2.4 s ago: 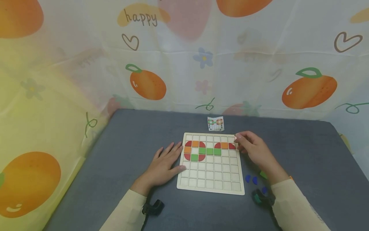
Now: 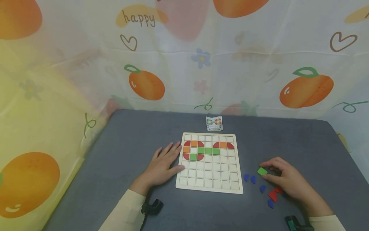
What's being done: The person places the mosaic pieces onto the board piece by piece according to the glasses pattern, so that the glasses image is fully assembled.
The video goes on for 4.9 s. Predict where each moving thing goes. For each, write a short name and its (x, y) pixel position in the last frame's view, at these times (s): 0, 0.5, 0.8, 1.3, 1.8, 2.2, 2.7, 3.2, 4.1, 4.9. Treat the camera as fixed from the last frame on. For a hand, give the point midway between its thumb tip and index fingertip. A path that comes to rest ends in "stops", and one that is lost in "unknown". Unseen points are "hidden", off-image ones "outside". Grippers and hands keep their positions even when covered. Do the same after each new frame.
green square tile: (262, 171) (266, 171) (267, 167) (263, 164) (256, 162) (248, 158) (235, 156) (225, 157) stops
right hand: (255, 171) (258, 171) (256, 169) (254, 163) (248, 161) (241, 158) (230, 154) (222, 155) (221, 157) (225, 150)

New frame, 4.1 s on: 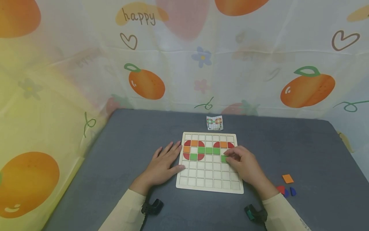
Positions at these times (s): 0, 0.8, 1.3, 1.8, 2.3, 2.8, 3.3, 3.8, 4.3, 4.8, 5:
orange square tile: (288, 178) (288, 178) (288, 178) (288, 178) (288, 178) (286, 178) (287, 175) (287, 170) (272, 165) (256, 162) (247, 158)
right hand: (222, 157) (225, 150) (240, 145) (264, 150) (281, 158) (277, 171) (278, 174) (276, 168) (265, 163) (251, 158) (243, 154)

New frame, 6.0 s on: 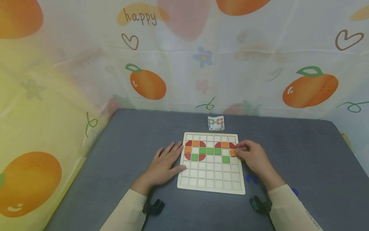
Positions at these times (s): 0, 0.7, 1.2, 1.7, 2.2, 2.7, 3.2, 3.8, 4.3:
right hand: (231, 149) (228, 152) (229, 152) (229, 147) (237, 142) (248, 149) (245, 168) (244, 179) (243, 180)

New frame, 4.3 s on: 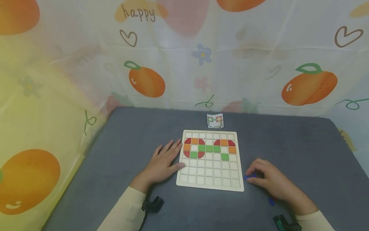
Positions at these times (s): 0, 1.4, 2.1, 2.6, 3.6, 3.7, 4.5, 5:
red quarter-circle tile: hidden hidden (278, 183) (275, 170) (235, 161) (231, 160) (217, 157) (217, 157)
right hand: (242, 177) (260, 177) (273, 182) (265, 170) (228, 158) (225, 158) (213, 155) (213, 156)

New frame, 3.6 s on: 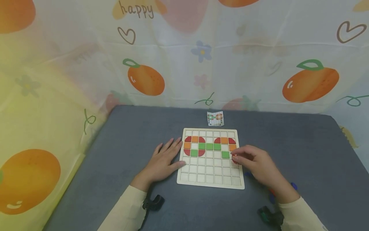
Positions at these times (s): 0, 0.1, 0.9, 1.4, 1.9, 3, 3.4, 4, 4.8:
red quarter-circle tile: (235, 158) (231, 158) (217, 155) stops
right hand: (228, 156) (225, 156) (213, 153) (213, 154) (214, 153) (223, 145) (243, 145) (273, 152) (268, 181)

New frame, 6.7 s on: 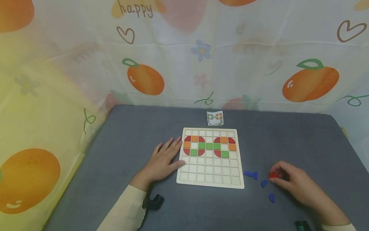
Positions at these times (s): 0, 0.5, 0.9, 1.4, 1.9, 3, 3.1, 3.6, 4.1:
red quarter-circle tile: (274, 176) (267, 168) (252, 162) (237, 155) (232, 155) stops
right hand: (265, 177) (258, 168) (245, 161) (232, 154) (230, 151) (248, 146) (251, 147) (245, 166) (243, 174)

